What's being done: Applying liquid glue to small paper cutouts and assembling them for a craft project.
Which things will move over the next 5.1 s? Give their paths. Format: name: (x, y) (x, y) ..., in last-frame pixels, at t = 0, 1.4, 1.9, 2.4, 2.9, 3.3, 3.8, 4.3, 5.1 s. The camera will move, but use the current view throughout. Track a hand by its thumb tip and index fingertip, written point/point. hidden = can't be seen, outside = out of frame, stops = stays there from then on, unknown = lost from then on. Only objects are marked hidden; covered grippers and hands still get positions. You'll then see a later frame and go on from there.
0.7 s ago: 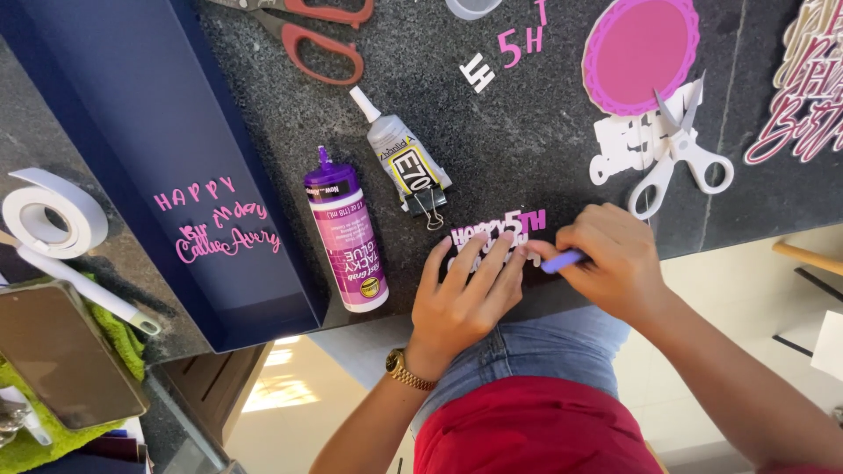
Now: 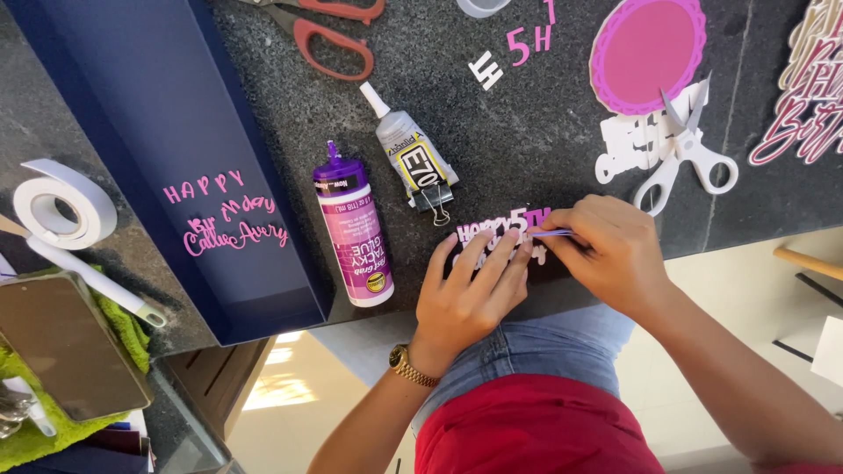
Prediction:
purple craft tweezers: (558, 233) (566, 227) (567, 228) (558, 233) (587, 254) (555, 288) (622, 298) (571, 313) (636, 313)
left hand: (521, 269)/(530, 244) (523, 266)/(528, 247) (522, 267)/(527, 248) (521, 268)/(526, 249) (520, 270)/(528, 246) (523, 271)/(531, 249) (524, 281)/(530, 256) (516, 275)/(525, 253) (497, 298)/(501, 276)
right hand: (539, 227)/(544, 226) (543, 241)/(551, 238) (543, 242)/(553, 240) (538, 240)/(554, 244) (573, 227)/(547, 222) (565, 246)/(533, 235) (567, 262)/(586, 269) (554, 263)/(536, 252) (591, 266)/(594, 256)

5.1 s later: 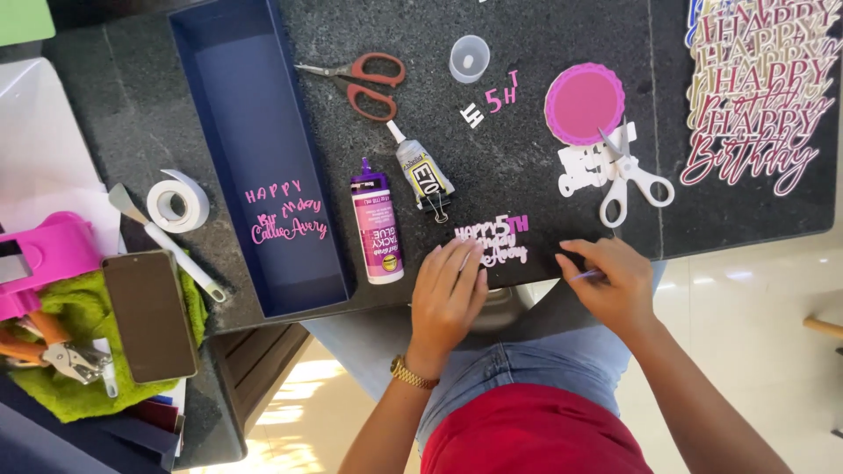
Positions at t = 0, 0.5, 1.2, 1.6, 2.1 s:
purple craft tweezers: (589, 274) (565, 185) hidden hidden (560, 217)
white TH paper cutout: (472, 115) (472, 115) (477, 115) (490, 179) (539, 316)
left hand: (483, 268)/(484, 246) (486, 272)/(479, 254) (471, 283)/(467, 260) (469, 279)/(467, 260) (526, 333)/(524, 317)
right hand: (562, 255)/(561, 244) (570, 189)/(571, 180) (482, 125)/(476, 108) (493, 182)/(499, 176) (549, 312)/(546, 322)

